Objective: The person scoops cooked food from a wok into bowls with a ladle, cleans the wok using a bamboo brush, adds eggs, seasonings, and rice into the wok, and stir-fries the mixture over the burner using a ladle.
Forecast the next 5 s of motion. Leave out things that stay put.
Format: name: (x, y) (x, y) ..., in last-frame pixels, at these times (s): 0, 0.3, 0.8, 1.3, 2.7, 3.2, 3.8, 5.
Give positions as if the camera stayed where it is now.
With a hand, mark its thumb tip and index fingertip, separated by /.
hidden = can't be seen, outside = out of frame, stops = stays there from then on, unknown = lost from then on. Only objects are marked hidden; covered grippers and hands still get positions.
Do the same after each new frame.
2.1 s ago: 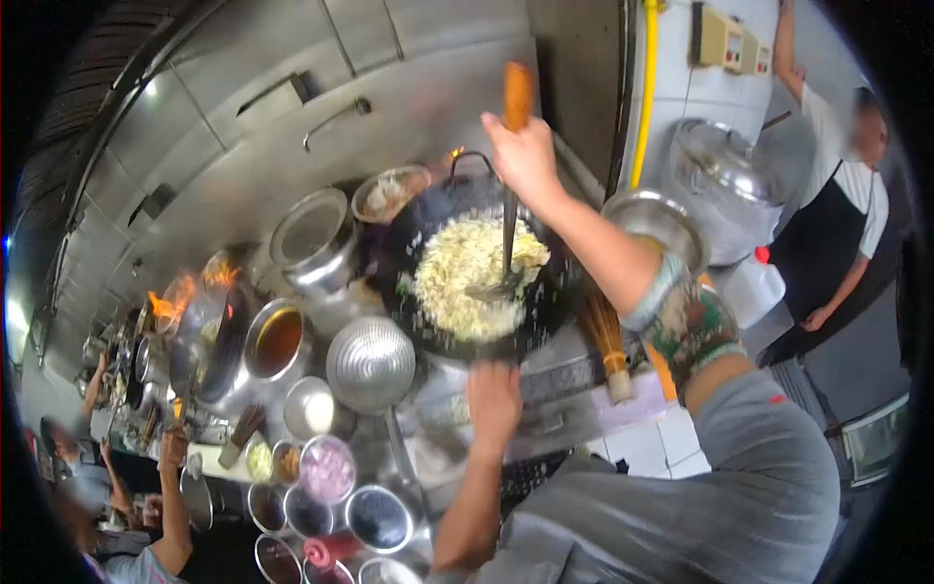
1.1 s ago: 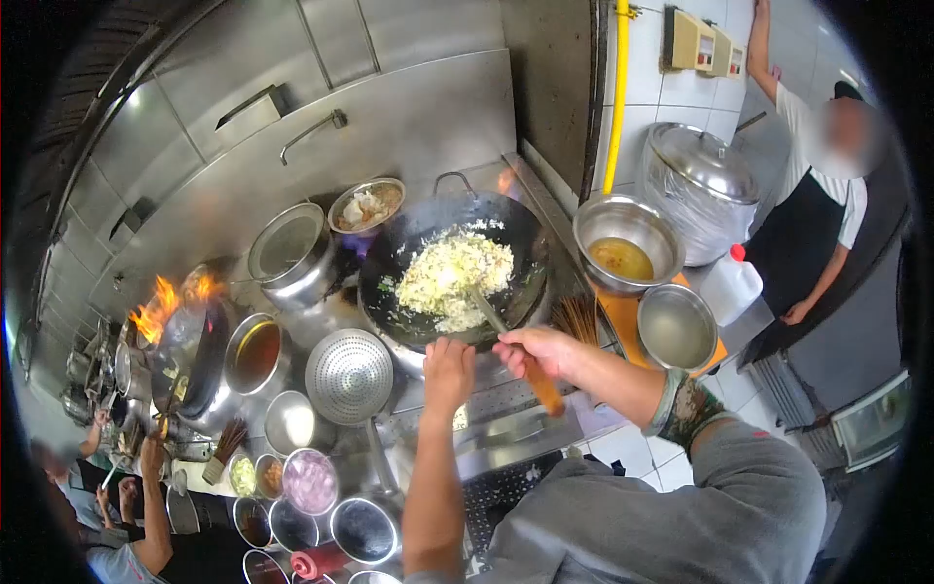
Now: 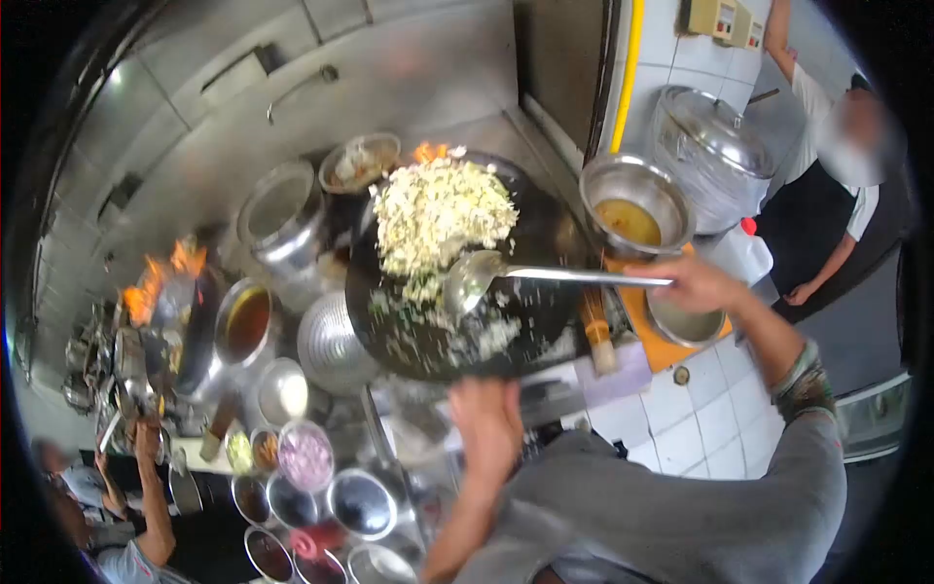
black wok: (467, 267) (453, 237) (447, 240) (448, 249) (453, 238) (456, 244) (445, 232) (454, 258)
metal ladle with wooden handle: (562, 274) (541, 253) (584, 260) (576, 230) (541, 231) (543, 235) (517, 188) (498, 153)
left hand: (510, 388)/(502, 390) (492, 340)/(487, 339) (488, 333)/(479, 335) (494, 355)/(486, 353) (512, 353)/(505, 354) (503, 366)/(494, 364) (492, 318)/(478, 304) (500, 364)/(493, 362)
right hand: (657, 296)/(630, 269) (613, 278)/(586, 254) (684, 272)/(651, 252) (666, 249)/(636, 226) (632, 245)/(603, 228) (618, 265)/(593, 240) (507, 171)/(515, 181) (468, 94)/(486, 121)

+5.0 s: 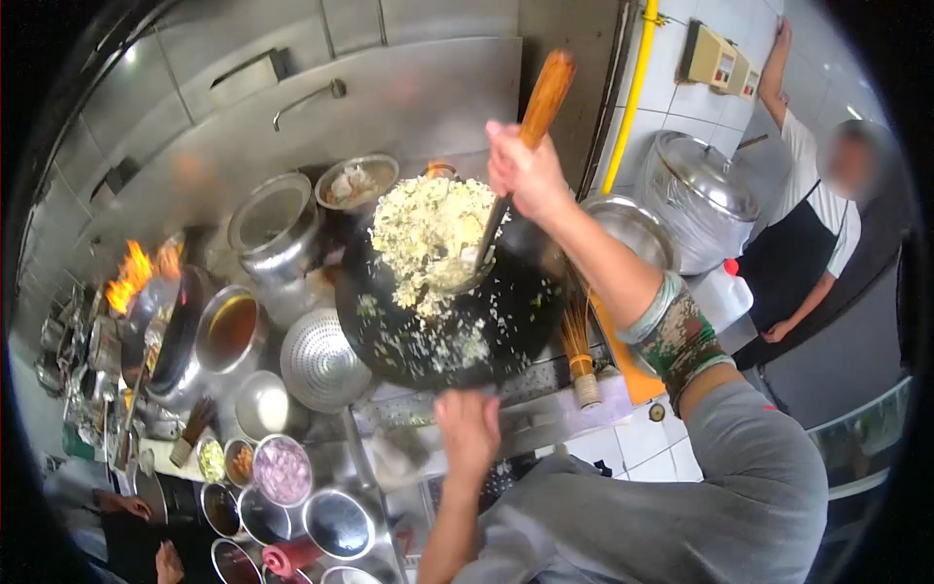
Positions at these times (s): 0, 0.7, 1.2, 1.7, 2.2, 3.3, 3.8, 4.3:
black wok: (451, 285) (451, 249) (461, 295) (450, 273) (460, 243) (455, 278) (453, 248) (458, 251)
metal ladle with wooden handle: (509, 185) (478, 179) (516, 180) (514, 170) (499, 161) (513, 184) (480, 164) (450, 175)
left hand: (490, 390)/(483, 389) (477, 349)/(463, 335) (506, 407)/(495, 406) (488, 375)/(479, 372) (472, 345)/(462, 333) (492, 380)/(482, 378) (477, 346)/(465, 333) (486, 353)/(471, 342)
right hand: (488, 126)/(502, 154) (474, 120)/(485, 140) (502, 106)/(517, 136) (490, 103)/(512, 134) (481, 118)/(494, 142) (494, 123)/(506, 151) (460, 119)/(479, 144) (431, 113)/(448, 132)

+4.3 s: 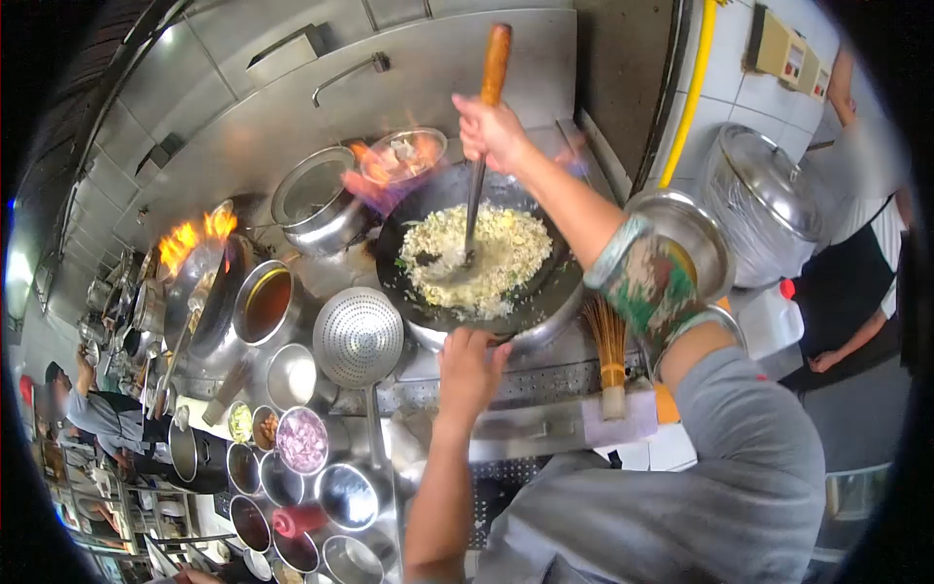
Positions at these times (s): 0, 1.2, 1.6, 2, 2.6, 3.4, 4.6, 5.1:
black wok: (480, 251) (476, 252) (490, 245) (487, 265) (477, 295) (477, 251) (484, 294) (480, 300)
metal ladle with wooden handle: (480, 164) (556, 140) (519, 167) (527, 174) (530, 178) (509, 156) (551, 176) (548, 175)
left hand: (506, 357)/(491, 344) (508, 343)/(498, 338) (508, 344)/(494, 332) (522, 363)/(512, 360) (515, 409)/(502, 407) (544, 452)/(537, 442) (525, 413)/(512, 411) (515, 407)/(503, 404)
right hand: (459, 95)/(478, 116) (545, 79)/(564, 113) (506, 98)/(521, 120) (502, 99)/(516, 122) (498, 104)/(523, 137) (479, 97)/(510, 121) (541, 98)/(559, 129) (521, 98)/(543, 131)

